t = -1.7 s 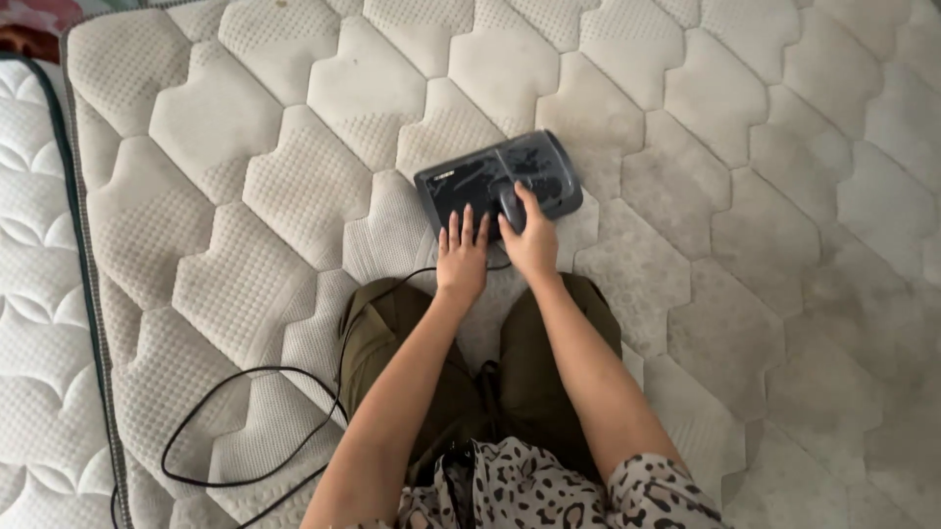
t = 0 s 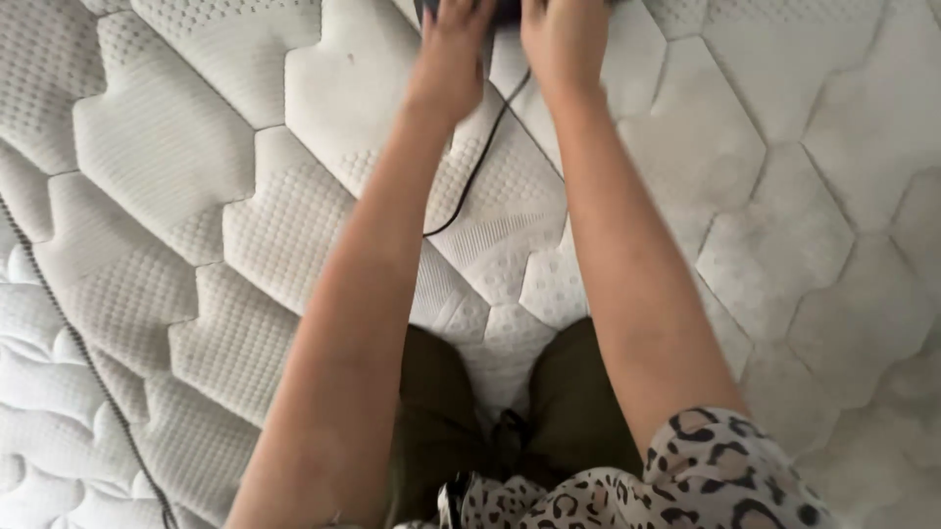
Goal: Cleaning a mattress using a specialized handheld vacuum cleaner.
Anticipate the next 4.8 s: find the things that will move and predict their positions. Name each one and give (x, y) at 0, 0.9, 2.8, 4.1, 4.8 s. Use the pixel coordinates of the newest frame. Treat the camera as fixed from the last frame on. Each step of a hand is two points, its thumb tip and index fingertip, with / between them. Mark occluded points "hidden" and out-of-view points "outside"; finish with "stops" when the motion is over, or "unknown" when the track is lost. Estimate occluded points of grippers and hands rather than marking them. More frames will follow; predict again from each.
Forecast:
dark gray handheld mattress vacuum: (507, 9) (677, 354) outside (764, 385) (854, 235)
left hand: (469, 56)/outside (605, 391)/(624, 354) outside (661, 395)/(709, 372) (727, 264)/(788, 233)
right hand: outside (666, 389)/(721, 373) unknown

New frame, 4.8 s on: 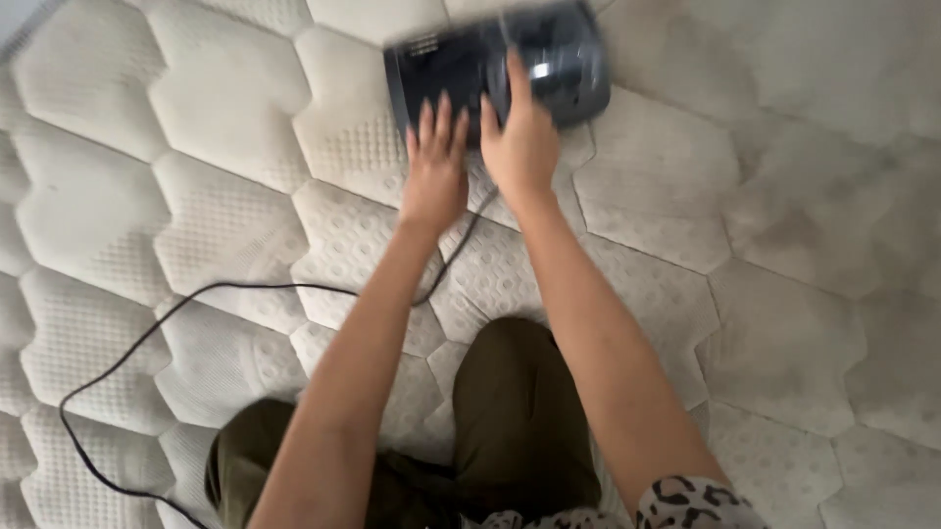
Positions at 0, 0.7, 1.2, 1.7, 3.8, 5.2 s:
dark gray handheld mattress vacuum: (497, 76) outside outside outside (735, 55) (869, 256)
left hand: (453, 165)/(462, 109) outside unknown

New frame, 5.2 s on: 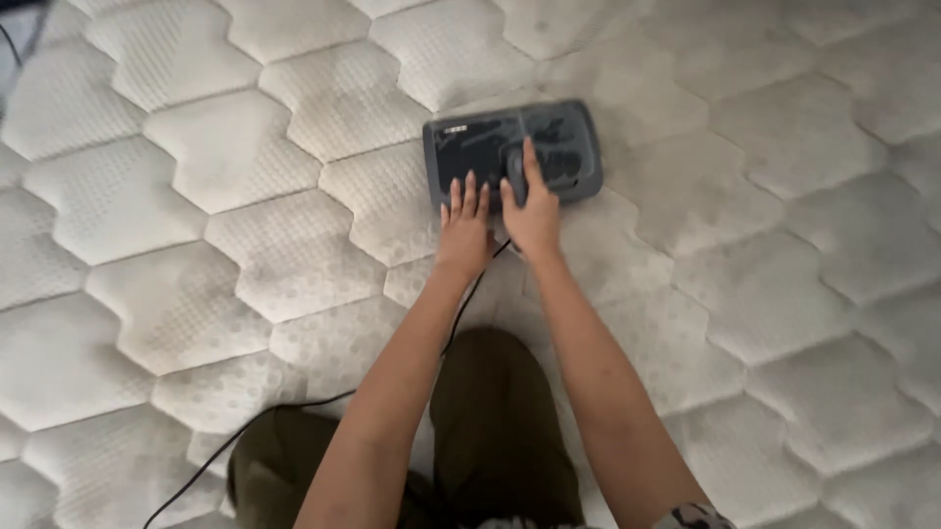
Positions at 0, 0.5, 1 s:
dark gray handheld mattress vacuum: (512, 156) (477, 35) outside
left hand: (490, 238)/(484, 187) (458, 87)/(455, 39) (421, 32)/outside
right hand: (505, 182)/(531, 136) (483, 18)/(492, 10) outside

